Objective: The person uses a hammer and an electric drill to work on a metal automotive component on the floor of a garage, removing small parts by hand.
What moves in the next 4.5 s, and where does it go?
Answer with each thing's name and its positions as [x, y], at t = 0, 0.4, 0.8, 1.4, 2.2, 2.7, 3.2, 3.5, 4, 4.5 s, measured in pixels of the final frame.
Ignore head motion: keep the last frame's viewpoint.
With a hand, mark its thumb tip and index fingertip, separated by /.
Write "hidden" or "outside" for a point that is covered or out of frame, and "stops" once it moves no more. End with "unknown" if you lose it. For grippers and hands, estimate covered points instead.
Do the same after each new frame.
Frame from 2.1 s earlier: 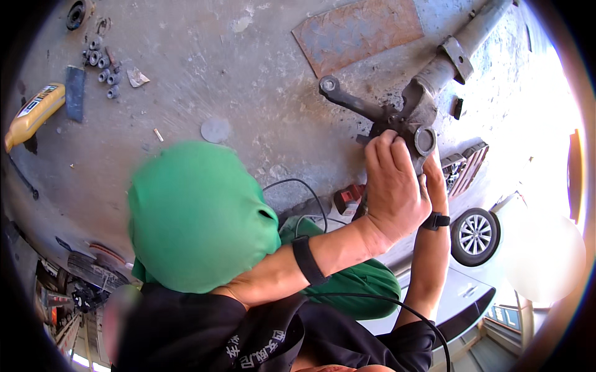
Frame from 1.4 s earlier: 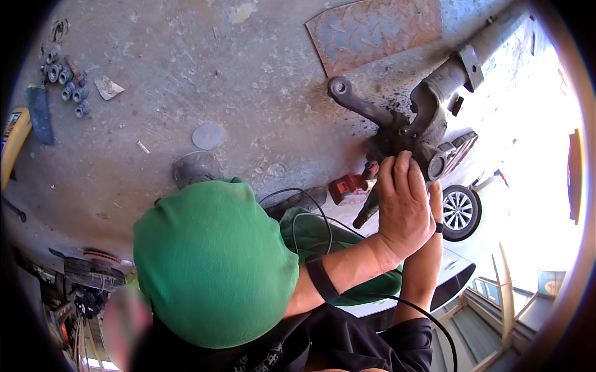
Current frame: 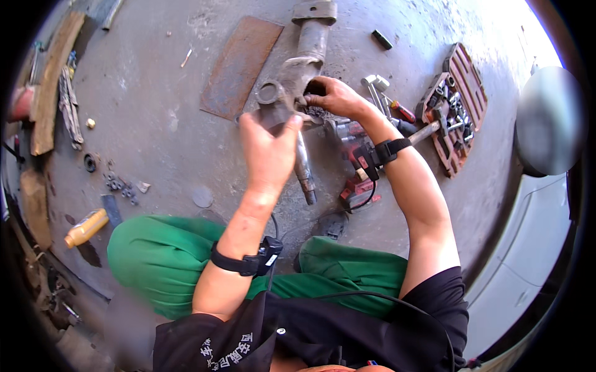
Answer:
left hand: [297, 117]/[275, 112] [268, 94]/[236, 67] [281, 83]/[260, 70] [274, 86]/[263, 81] [272, 77]/[264, 81] [251, 63]/[255, 76] [258, 65]/[262, 77] [258, 65]/[263, 78] [262, 66]/[264, 78] [264, 67]/[266, 77]
right hand: [307, 97]/[308, 90] [310, 91]/[312, 89] [304, 100]/[302, 89] [302, 104]/[300, 92] [300, 95]/[309, 96] [295, 98]/[306, 101] [299, 101]/[303, 92] [299, 100]/[302, 89] [298, 89]/[303, 96] [298, 95]/[307, 100]

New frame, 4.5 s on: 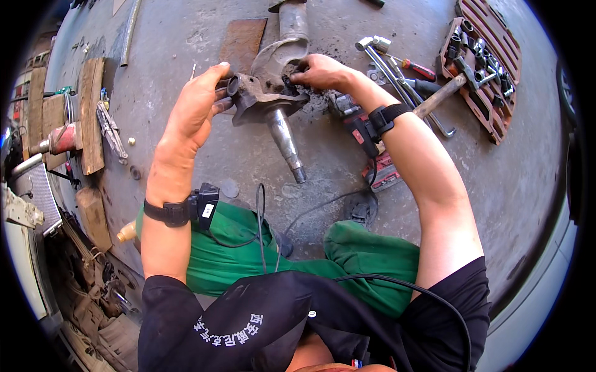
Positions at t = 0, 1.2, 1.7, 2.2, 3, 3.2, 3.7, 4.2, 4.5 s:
small dark nut: [293, 71] [294, 70] [297, 69] [297, 68] [307, 63] [307, 75] [311, 67] [417, 54] [414, 52]
left hand: [222, 65]/[233, 72] [225, 65]/[236, 72] [227, 64]/[239, 72] [228, 65]/[238, 72] [230, 67]/[240, 74] [232, 66]/[241, 73] [232, 69]/[240, 74] stops
right hand: [289, 77]/[306, 80] [295, 80]/[305, 75] [294, 81]/[296, 72] [299, 84]/[294, 70] [303, 73]/[307, 68] [312, 89]/[307, 73] [313, 81]/[317, 71] [409, 57]/[417, 54] [408, 58]/[415, 52]

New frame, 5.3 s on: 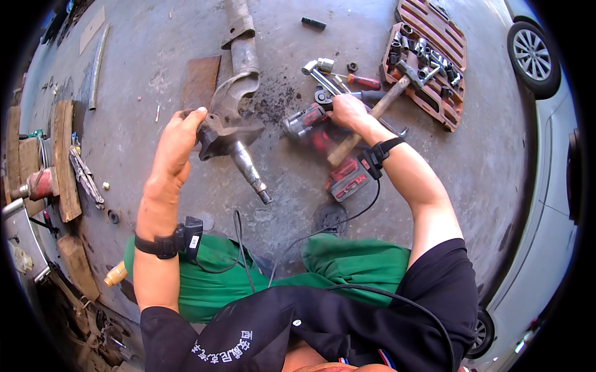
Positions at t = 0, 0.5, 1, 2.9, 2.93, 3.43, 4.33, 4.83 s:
bunch of L-shaped socket wrenches: [343, 95] [343, 95] [343, 95] [343, 95] [343, 95] [343, 95] [349, 119] [351, 120]
left hand: [200, 108]/[204, 113] [205, 109]/[205, 113] [205, 113]/[204, 113] [213, 121]/[199, 112] [213, 121]/[198, 112] unknown
right hand: [330, 114]/[339, 111] [340, 93]/[350, 91] [351, 61]/[358, 64] [369, 57]/[371, 69] [368, 57]/[370, 70] [359, 84]/[363, 79] [365, 117]/[368, 116] [358, 103]/[361, 99]

